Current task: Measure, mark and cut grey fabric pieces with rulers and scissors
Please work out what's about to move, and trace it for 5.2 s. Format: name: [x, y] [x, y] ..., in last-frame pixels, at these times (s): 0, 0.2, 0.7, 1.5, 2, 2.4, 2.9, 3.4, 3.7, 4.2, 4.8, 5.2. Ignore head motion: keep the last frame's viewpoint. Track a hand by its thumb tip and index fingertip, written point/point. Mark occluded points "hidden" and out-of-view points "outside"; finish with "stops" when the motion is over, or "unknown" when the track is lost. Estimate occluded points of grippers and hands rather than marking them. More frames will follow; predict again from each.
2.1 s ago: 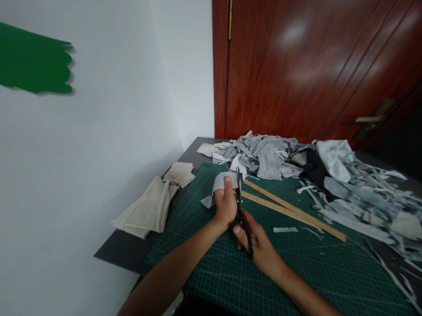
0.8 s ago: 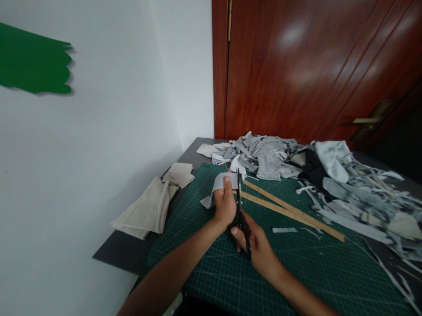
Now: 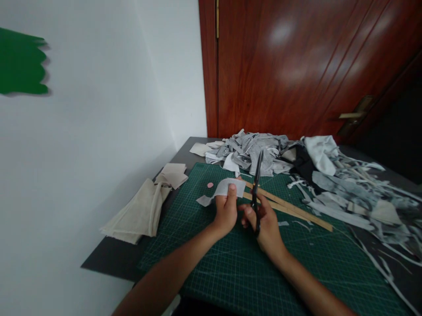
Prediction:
black fabric scissors: [255, 193] [267, 185] [278, 182] [264, 184] [274, 184] [270, 186] [240, 205] [233, 206] stops
wide grey fabric strip: [222, 187] [234, 192] [241, 186] [214, 221] [237, 200] [229, 192] [204, 178] stops
left hand: [234, 183]/[240, 180] [250, 192]/[255, 190] [216, 169]/[218, 169] [251, 205]/[242, 211] [248, 186]/[245, 196] [252, 189]/[252, 198] [222, 169]/[228, 185] [219, 170]/[226, 190] stops
right hand: [242, 205]/[247, 191] [250, 196]/[258, 184] [264, 192]/[270, 179] [251, 199]/[259, 182] [260, 187]/[268, 184] [257, 190]/[263, 184] [245, 219]/[232, 199] [230, 228]/[226, 206] [229, 227]/[224, 207] [228, 225]/[224, 207] stops

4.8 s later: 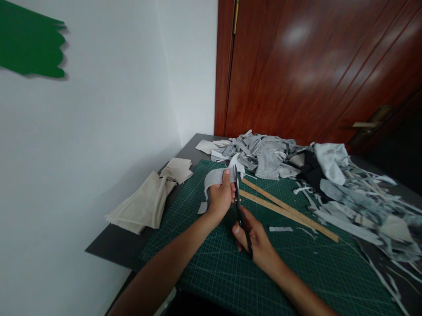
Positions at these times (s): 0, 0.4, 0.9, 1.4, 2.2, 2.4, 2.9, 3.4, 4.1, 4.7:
black fabric scissors: [239, 208] [238, 208] [238, 207] [239, 208] [272, 192] [275, 192] [288, 186] [316, 176] [293, 181] [246, 201]
wide grey fabric strip: [212, 177] [211, 177] [211, 178] [211, 178] [226, 189] [232, 195] [242, 189] [259, 183] [250, 190] [228, 169]
left hand: [229, 168]/[233, 190] [228, 168]/[234, 190] [227, 169]/[233, 190] [227, 169]/[234, 190] [249, 189]/[247, 194] [255, 196]/[256, 199] [247, 187]/[248, 182] [223, 165]/[239, 173] [258, 191]/[255, 189] [233, 168]/[232, 174]
right hand: [232, 225]/[228, 207] [231, 224]/[229, 206] [230, 224]/[229, 206] [230, 224]/[228, 207] [253, 202]/[264, 190] [256, 200]/[270, 187] [269, 193]/[279, 183] [300, 185]/[304, 175] [276, 191]/[282, 180] [242, 221]/[238, 199]

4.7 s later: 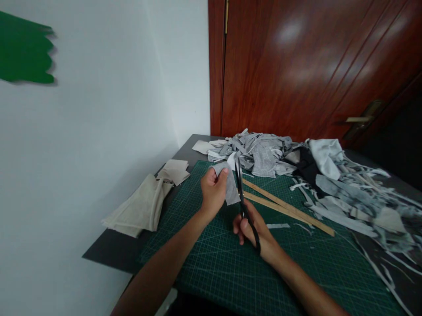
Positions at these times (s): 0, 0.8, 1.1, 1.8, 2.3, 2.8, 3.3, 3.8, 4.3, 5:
black fabric scissors: [242, 200] [236, 205] [236, 206] [235, 206] [235, 207] [235, 207] stops
left hand: [228, 168]/[227, 174] [224, 168]/[219, 184] [224, 168]/[218, 184] [223, 169]/[219, 184] [222, 168]/[218, 183] [214, 162]/[215, 179] [216, 164]/[217, 175] stops
right hand: [238, 220]/[234, 198] [234, 225]/[226, 202] [234, 224]/[225, 202] [232, 221]/[227, 202] [230, 222]/[225, 203] [230, 222]/[224, 204] [228, 225]/[222, 207] stops

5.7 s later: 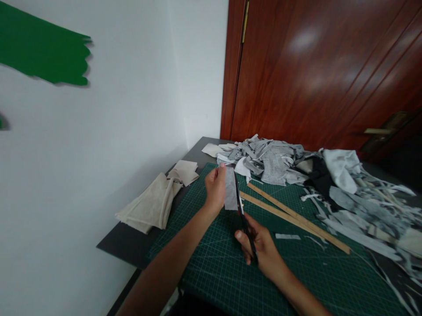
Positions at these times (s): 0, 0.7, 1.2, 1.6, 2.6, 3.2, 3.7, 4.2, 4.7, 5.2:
wide grey fabric strip: [229, 176] [226, 179] [236, 180] [240, 184] [240, 184] [240, 185] [240, 185] [235, 189] stops
left hand: [225, 163]/[224, 179] [232, 167]/[227, 169] [236, 171]/[232, 182] [238, 173]/[233, 185] [237, 175]/[234, 187] [237, 176]/[234, 186] [237, 175]/[233, 187] [226, 167]/[233, 184] [232, 169]/[231, 181] [230, 170]/[229, 182]
right hand: [235, 229]/[231, 212] [235, 230]/[231, 214] [243, 227]/[236, 212] [244, 227]/[239, 211] [244, 225]/[238, 211] [243, 225]/[237, 211] [243, 224]/[237, 211] [242, 225]/[237, 211] [239, 228]/[233, 215] [238, 229]/[233, 215]

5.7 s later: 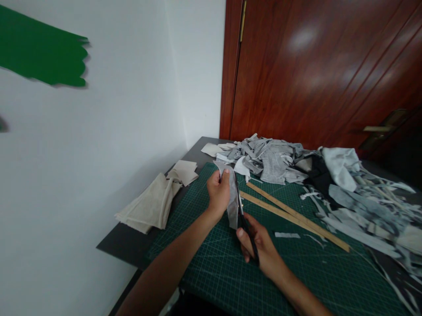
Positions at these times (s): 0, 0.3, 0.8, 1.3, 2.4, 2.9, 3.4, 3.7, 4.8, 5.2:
wide grey fabric strip: [233, 187] [232, 187] [232, 187] [232, 187] [232, 188] [239, 192] [234, 192] [236, 193] stops
left hand: [228, 169]/[227, 182] [228, 169]/[227, 182] [228, 169]/[226, 182] [227, 168]/[225, 182] [230, 168]/[229, 181] [236, 171]/[234, 188] [233, 169]/[232, 177] [234, 171]/[233, 182] stops

